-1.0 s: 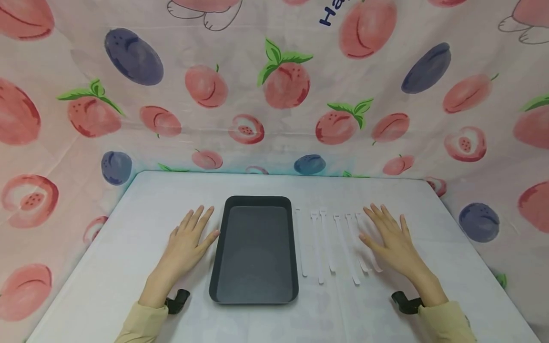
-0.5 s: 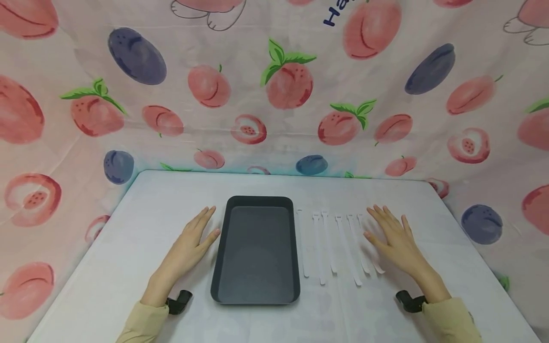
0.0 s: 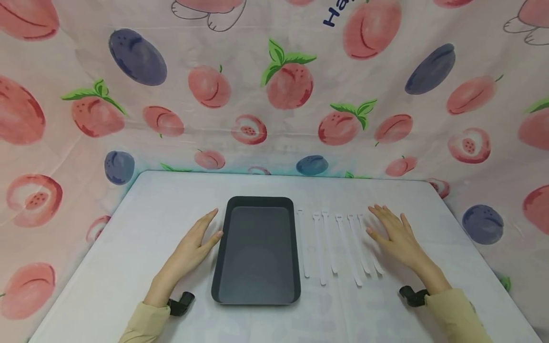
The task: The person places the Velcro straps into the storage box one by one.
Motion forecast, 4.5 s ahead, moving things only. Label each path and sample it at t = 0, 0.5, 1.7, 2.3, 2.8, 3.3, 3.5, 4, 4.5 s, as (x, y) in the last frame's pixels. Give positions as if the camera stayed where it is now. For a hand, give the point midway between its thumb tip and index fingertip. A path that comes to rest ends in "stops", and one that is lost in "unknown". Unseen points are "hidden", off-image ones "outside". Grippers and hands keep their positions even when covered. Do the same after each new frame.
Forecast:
left hand: (222, 221) (223, 224) (227, 231) stops

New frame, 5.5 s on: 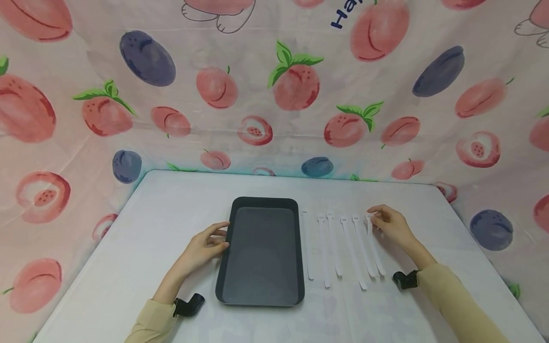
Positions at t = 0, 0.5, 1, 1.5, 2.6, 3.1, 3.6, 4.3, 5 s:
white Velcro strap: (373, 246) (373, 245) (374, 246) (377, 247) (384, 248) (384, 248) (388, 248) (387, 249) (392, 245)
right hand: (371, 214) (374, 214) (375, 213) (379, 211) (393, 214) (396, 213) (398, 212) (397, 213) (400, 205)

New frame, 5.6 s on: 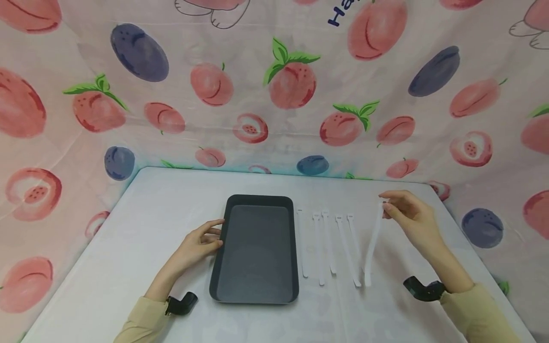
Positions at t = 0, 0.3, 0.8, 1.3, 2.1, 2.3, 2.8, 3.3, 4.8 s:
white Velcro strap: (372, 242) (363, 241) (346, 236) (329, 236) (301, 240) (290, 242) (271, 244) (257, 244) (231, 247)
right hand: (383, 202) (375, 198) (358, 193) (339, 191) (308, 194) (299, 196) (280, 196) (264, 199) (238, 208)

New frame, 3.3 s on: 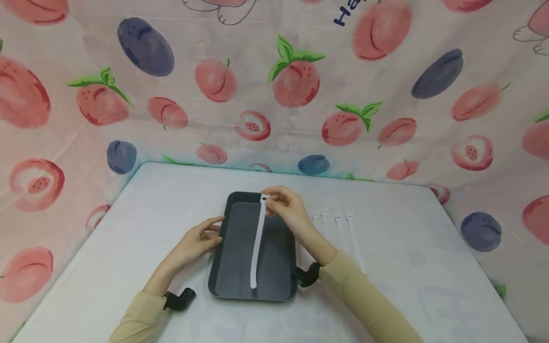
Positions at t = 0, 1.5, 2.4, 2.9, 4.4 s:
white Velcro strap: (257, 241) (232, 244) stops
right hand: (265, 197) (239, 205) (237, 209) (237, 211) (252, 210)

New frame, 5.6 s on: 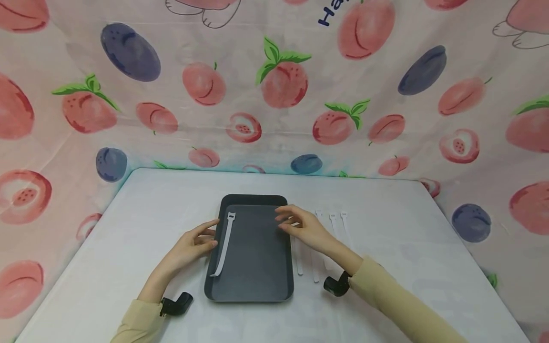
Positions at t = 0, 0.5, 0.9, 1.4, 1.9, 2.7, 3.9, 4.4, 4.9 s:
right hand: (279, 219) (299, 220) (317, 222) (333, 222) (344, 217) (352, 212) (347, 209) stops

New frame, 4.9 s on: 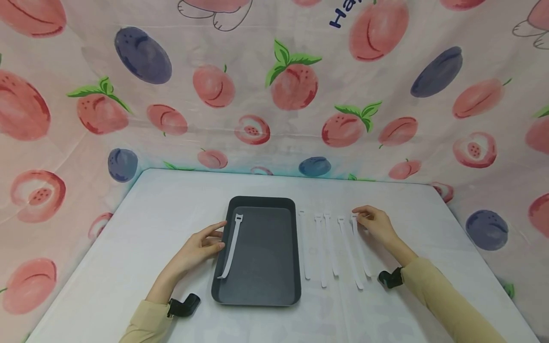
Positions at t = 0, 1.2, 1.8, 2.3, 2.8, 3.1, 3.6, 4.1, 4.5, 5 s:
white Velcro strap: (359, 246) (360, 247) (365, 246) (366, 246) (368, 247) (372, 244) (372, 243) (366, 243) (356, 244) (342, 247)
right hand: (357, 214) (365, 212) (372, 211) (376, 212) (378, 210) (382, 206) (383, 203) (378, 202) (367, 203) (352, 205)

